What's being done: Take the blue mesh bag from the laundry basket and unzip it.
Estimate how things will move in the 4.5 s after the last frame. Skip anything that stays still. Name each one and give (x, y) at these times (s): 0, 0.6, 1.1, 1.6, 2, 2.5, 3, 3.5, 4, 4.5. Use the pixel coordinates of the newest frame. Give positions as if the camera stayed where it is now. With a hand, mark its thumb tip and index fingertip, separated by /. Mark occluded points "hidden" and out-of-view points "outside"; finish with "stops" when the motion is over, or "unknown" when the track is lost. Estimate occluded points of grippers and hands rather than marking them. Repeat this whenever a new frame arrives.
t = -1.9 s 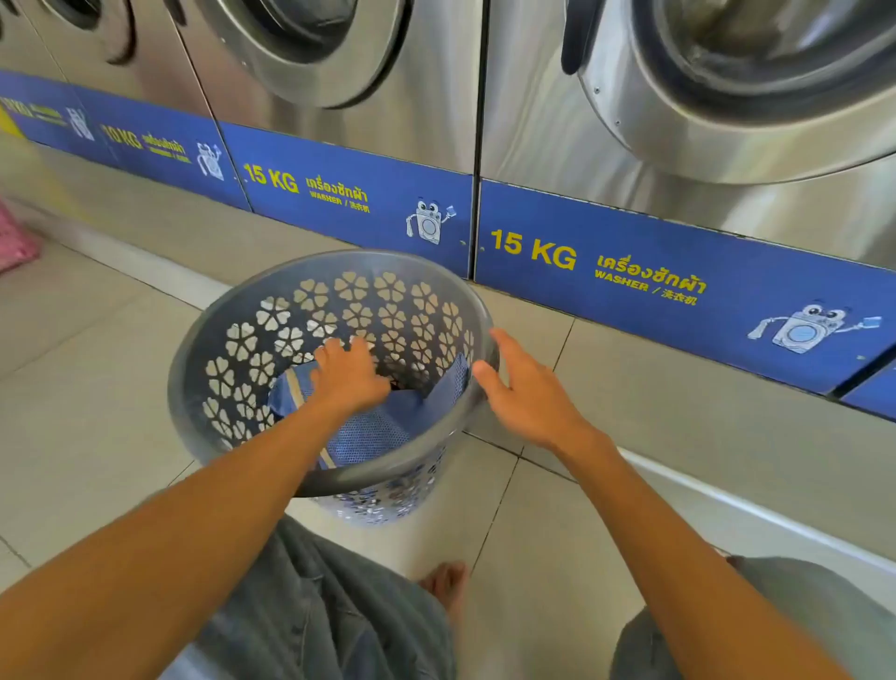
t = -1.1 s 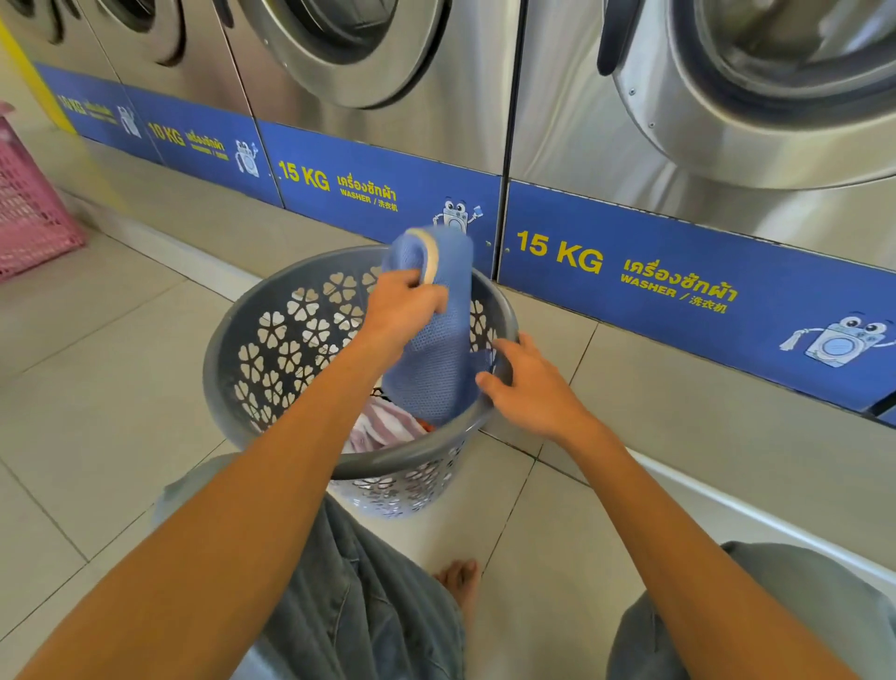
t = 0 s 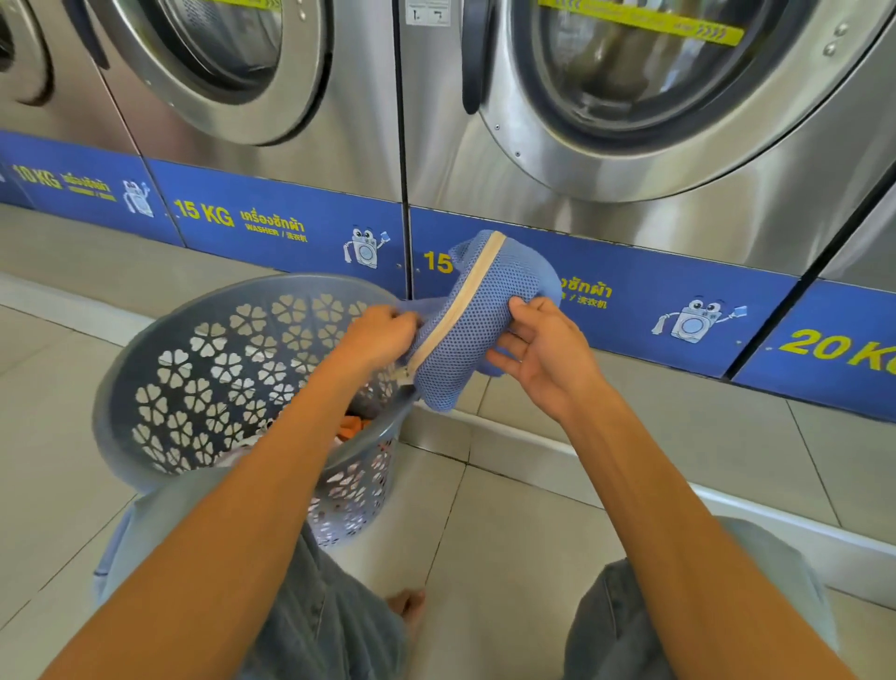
blue mesh laundry bag: (476, 315) (467, 299) (506, 389) (466, 494) (471, 473) (487, 443) (483, 449) (517, 450) (521, 488) (528, 459)
left hand: (411, 316)/(417, 342) (416, 294)/(430, 283) (489, 343)/(477, 336) (487, 385)/(484, 367) (480, 377)/(478, 378) (468, 374)/(447, 298) (474, 350)/(485, 352) (509, 391)/(523, 388) (502, 395)/(519, 394) (478, 383)/(510, 373)
right hand: (503, 305)/(500, 306) (520, 285)/(523, 290) (565, 369)/(565, 386) (476, 398)/(487, 425) (508, 402)/(508, 420) (554, 402)/(546, 414) (565, 403)/(567, 414) (538, 419)/(550, 366) (505, 428)/(526, 442) (531, 405)/(545, 423)

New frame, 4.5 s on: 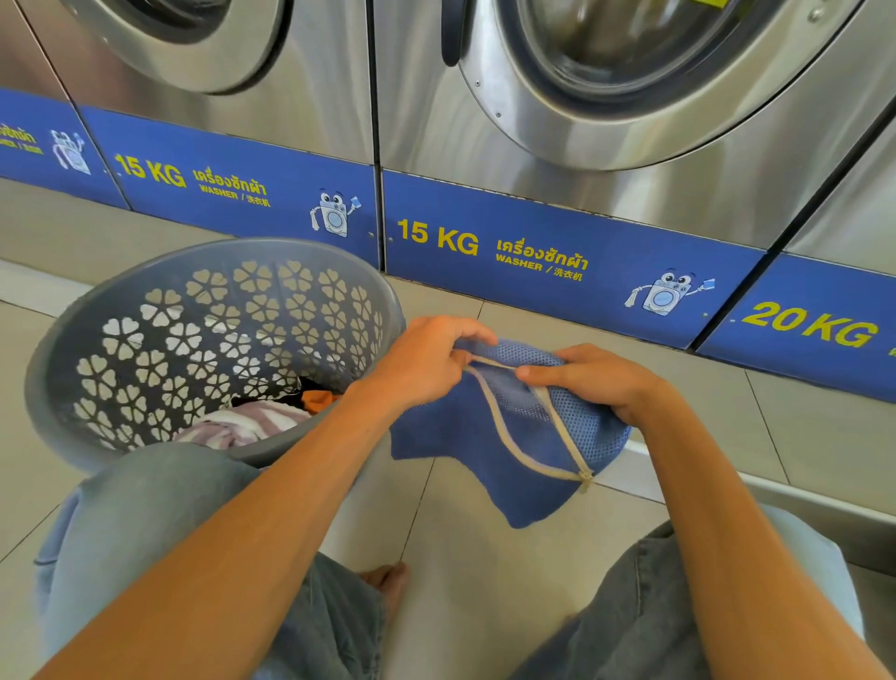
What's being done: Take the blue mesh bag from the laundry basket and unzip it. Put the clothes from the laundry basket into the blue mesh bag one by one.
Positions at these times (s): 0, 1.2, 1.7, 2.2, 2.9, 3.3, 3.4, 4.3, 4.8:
blue mesh laundry bag: (511, 428) (480, 437) (454, 435) (419, 425) (431, 418) (448, 420) (456, 422) (479, 433) (481, 434)
pink and white striped cloth: (241, 425) (241, 425) (241, 425) (241, 425) (290, 412) (327, 272) (335, 241) (397, 308) (391, 342)
left hand: (459, 352)/(492, 341) (420, 418)/(421, 418) (399, 324)/(415, 313) (337, 414)/(329, 383) (296, 407)/(288, 408) (325, 263)/(342, 261) (321, 234)/(338, 229) (388, 328)/(385, 314) (387, 351)/(378, 329)
right hand: (514, 373)/(527, 392) (510, 388)/(482, 344) (481, 381)/(461, 330) (436, 371)/(420, 321) (446, 370)/(421, 337) (473, 376)/(447, 344) (481, 376)/(454, 344) (500, 374)/(472, 345) (503, 374)/(475, 348)

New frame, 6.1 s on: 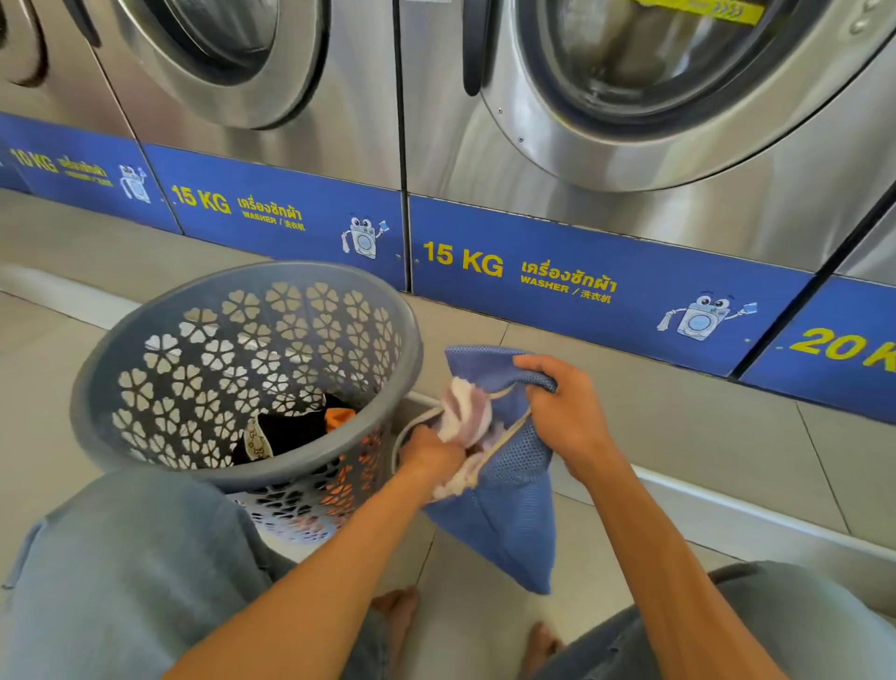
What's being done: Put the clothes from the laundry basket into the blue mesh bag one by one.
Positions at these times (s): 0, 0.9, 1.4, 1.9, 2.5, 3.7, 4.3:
blue mesh laundry bag: (501, 480) (434, 471) (430, 451) (433, 461) (448, 494) (472, 531) (456, 478)
pink and white striped cloth: (465, 428) (424, 465) (420, 452) (423, 460) (442, 473) hidden hidden
orange garment: (339, 418) (339, 418) hidden hidden (353, 319) (481, 420) (447, 445)
left hand: (474, 451)/(451, 442) (367, 372)/(373, 379) unknown
right hand: (535, 397)/(508, 367) (481, 420)/(463, 390) (466, 417)/(454, 402) (475, 421)/(470, 412) (492, 414)/(481, 397) (506, 416)/(495, 418) (518, 412)/(499, 386)

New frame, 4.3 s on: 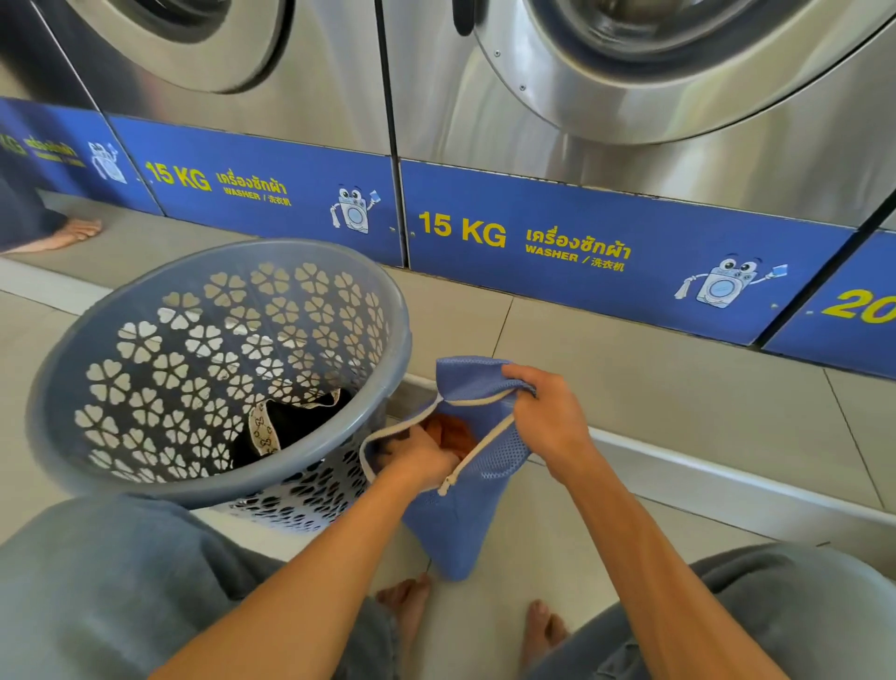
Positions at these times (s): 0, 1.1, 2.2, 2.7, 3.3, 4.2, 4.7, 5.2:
blue mesh laundry bag: (462, 474) (415, 468) (425, 455) (438, 483) (457, 555) (495, 527) (501, 480) (491, 473)
orange garment: (451, 435) (397, 455) (409, 447) (410, 467) hidden hidden hidden hidden
black garment with patterned band: (284, 426) (284, 426) (297, 408) (282, 264) (505, 464) (469, 483) (479, 498) (489, 474)
left hand: (472, 456)/(430, 434) (347, 394)/(338, 361) (306, 407)/(311, 388) (276, 273)/(293, 253) (469, 442)/(481, 444) (462, 454)/(468, 421) (476, 465)/(465, 463) (493, 477)/(486, 487)
right hand: (527, 400)/(505, 371) (449, 400)/(442, 344) (458, 401)/(448, 349) (518, 418)/(502, 354) (542, 416)/(547, 372) (527, 416)/(531, 393) (537, 401)/(526, 400) (537, 396)/(526, 411)

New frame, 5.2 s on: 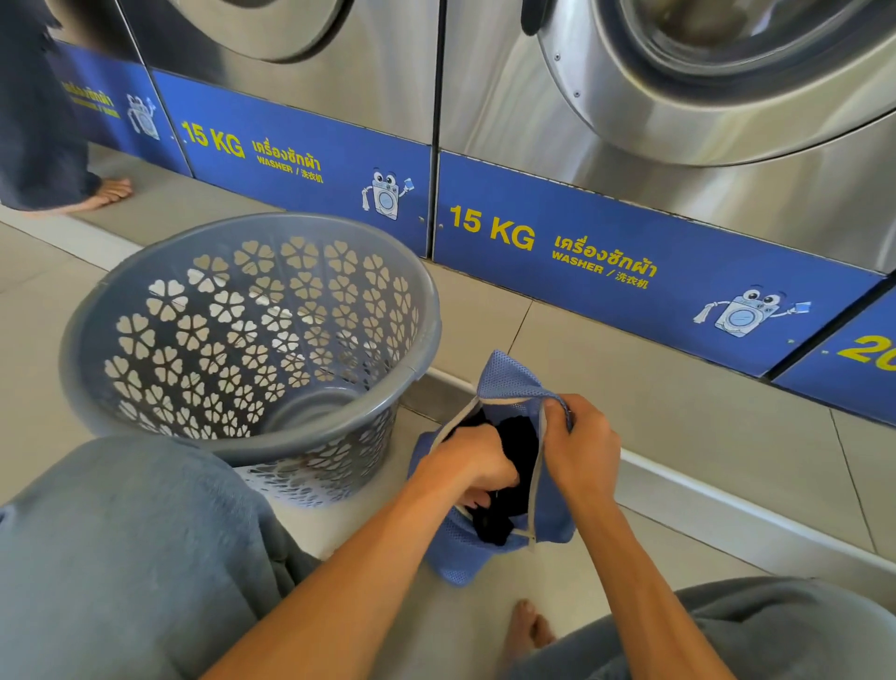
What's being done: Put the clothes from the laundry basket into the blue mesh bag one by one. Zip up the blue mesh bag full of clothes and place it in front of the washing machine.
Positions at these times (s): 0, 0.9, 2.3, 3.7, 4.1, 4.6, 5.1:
blue mesh laundry bag: (504, 470) (495, 474) (472, 476) (491, 496) (492, 491) (501, 518) (504, 523)
black garment with patterned band: (504, 470) (480, 453) (474, 405) (495, 416) hidden hidden hidden
left hand: (504, 474)/(495, 483) (513, 529)/(509, 530) (488, 445)/(490, 455) (520, 449)/(527, 455) (461, 423)/(471, 430) (505, 450)/(509, 453) (471, 431)/(479, 437)
right hand: (557, 399)/(545, 413) (536, 395)/(536, 431) (506, 444)/(516, 447) (541, 451)/(545, 446) (586, 456)/(582, 453) (538, 464)/(535, 445) (545, 503)/(547, 494)

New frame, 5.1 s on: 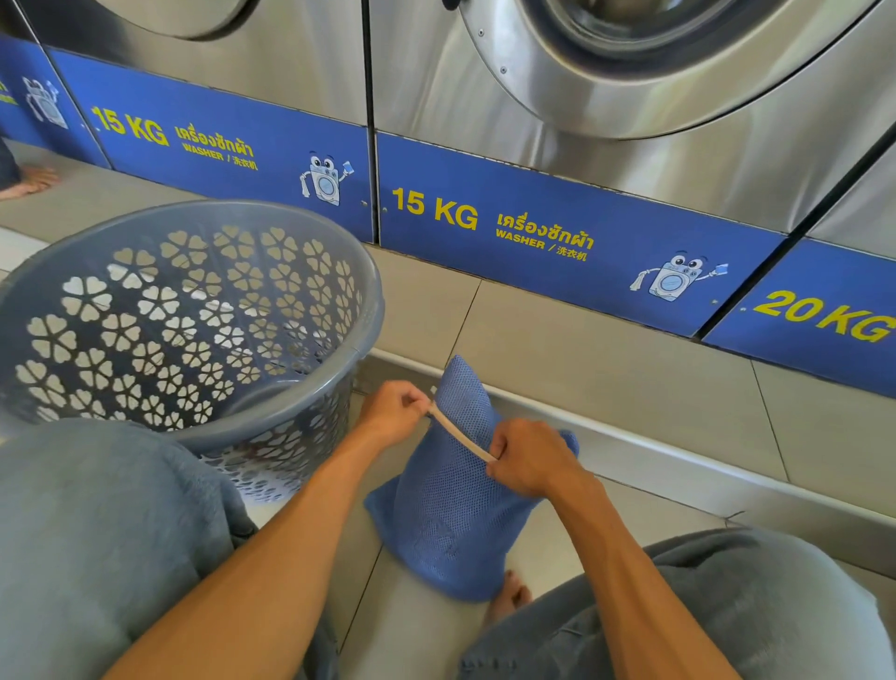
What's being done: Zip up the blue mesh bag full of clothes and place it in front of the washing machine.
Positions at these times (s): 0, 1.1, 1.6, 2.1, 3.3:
blue mesh laundry bag: (459, 491) (511, 408) (623, 413) (556, 316) (551, 302)
left hand: (424, 408)/(431, 412) (424, 393)/(456, 413) (578, 377)/(562, 364) (525, 275)/(493, 254) (496, 315)/(523, 276)
right hand: (496, 467)/(499, 459) (571, 365)/(567, 376) (738, 365)/(732, 368) (632, 310)/(633, 314) (542, 336)/(572, 295)

